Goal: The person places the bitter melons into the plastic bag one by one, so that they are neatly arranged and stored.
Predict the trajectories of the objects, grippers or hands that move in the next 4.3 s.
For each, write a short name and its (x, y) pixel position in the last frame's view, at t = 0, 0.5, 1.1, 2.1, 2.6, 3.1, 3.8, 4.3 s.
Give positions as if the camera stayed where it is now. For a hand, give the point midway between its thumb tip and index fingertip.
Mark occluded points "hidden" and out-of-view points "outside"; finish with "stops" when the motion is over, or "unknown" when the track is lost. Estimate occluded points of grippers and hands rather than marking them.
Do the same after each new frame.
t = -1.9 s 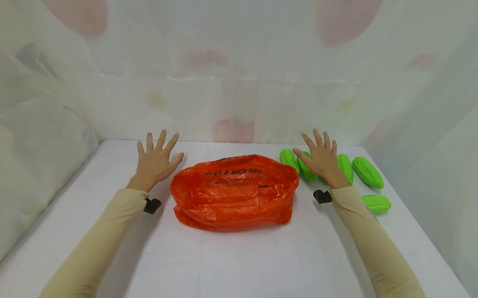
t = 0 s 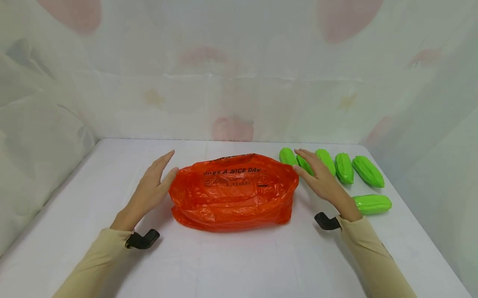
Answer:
left hand: (170, 160) (174, 169) (178, 178) (184, 182) stops
right hand: (290, 159) (286, 165) (282, 172) (274, 181) (275, 179) (285, 168) (291, 160) (285, 154)

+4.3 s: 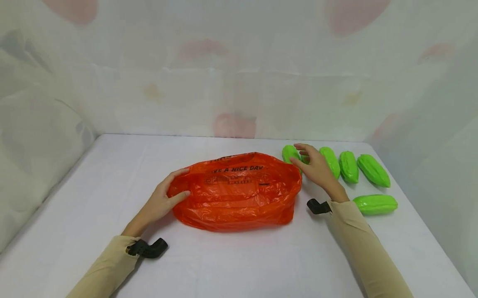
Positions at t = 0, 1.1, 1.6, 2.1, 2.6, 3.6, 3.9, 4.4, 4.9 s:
green bitter melon: (291, 156) (290, 156) (291, 155) (293, 148) (294, 146) (289, 145) (284, 146) (271, 154) (260, 159)
right hand: (288, 152) (282, 155) (283, 154) (285, 147) (286, 143) (281, 142) (276, 144) (264, 151) (252, 157)

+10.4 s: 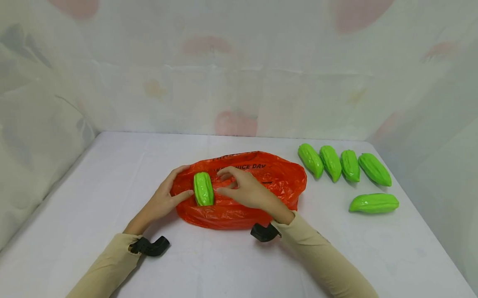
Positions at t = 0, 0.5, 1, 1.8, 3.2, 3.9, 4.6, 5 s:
right hand: (211, 183) (226, 180) (237, 180) (259, 180) (295, 175) (315, 182) (339, 188) (347, 193)

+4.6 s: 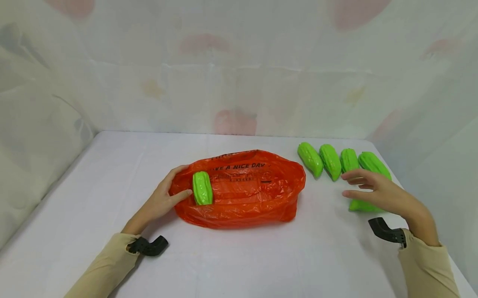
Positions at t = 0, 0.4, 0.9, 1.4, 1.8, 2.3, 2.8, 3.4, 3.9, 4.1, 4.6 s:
green bitter melon: (371, 204) (371, 204) (371, 204) (373, 203) (371, 203) (367, 204) (362, 201) (361, 201) (355, 198) stops
right hand: (339, 187) (347, 192) (352, 197) (358, 202) (353, 198) (345, 198) (341, 197) (347, 198) (342, 195) stops

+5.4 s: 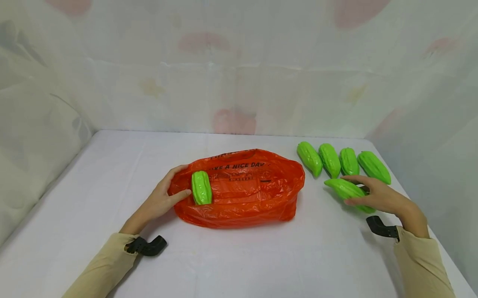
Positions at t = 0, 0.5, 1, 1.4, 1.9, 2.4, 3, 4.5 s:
green bitter melon: (350, 194) (343, 189) (337, 187) (333, 185) (329, 182) (323, 171) (313, 161) (266, 161)
right hand: (338, 191) (333, 184) (327, 180) (324, 178) (321, 174) (314, 161) (303, 152) (256, 154)

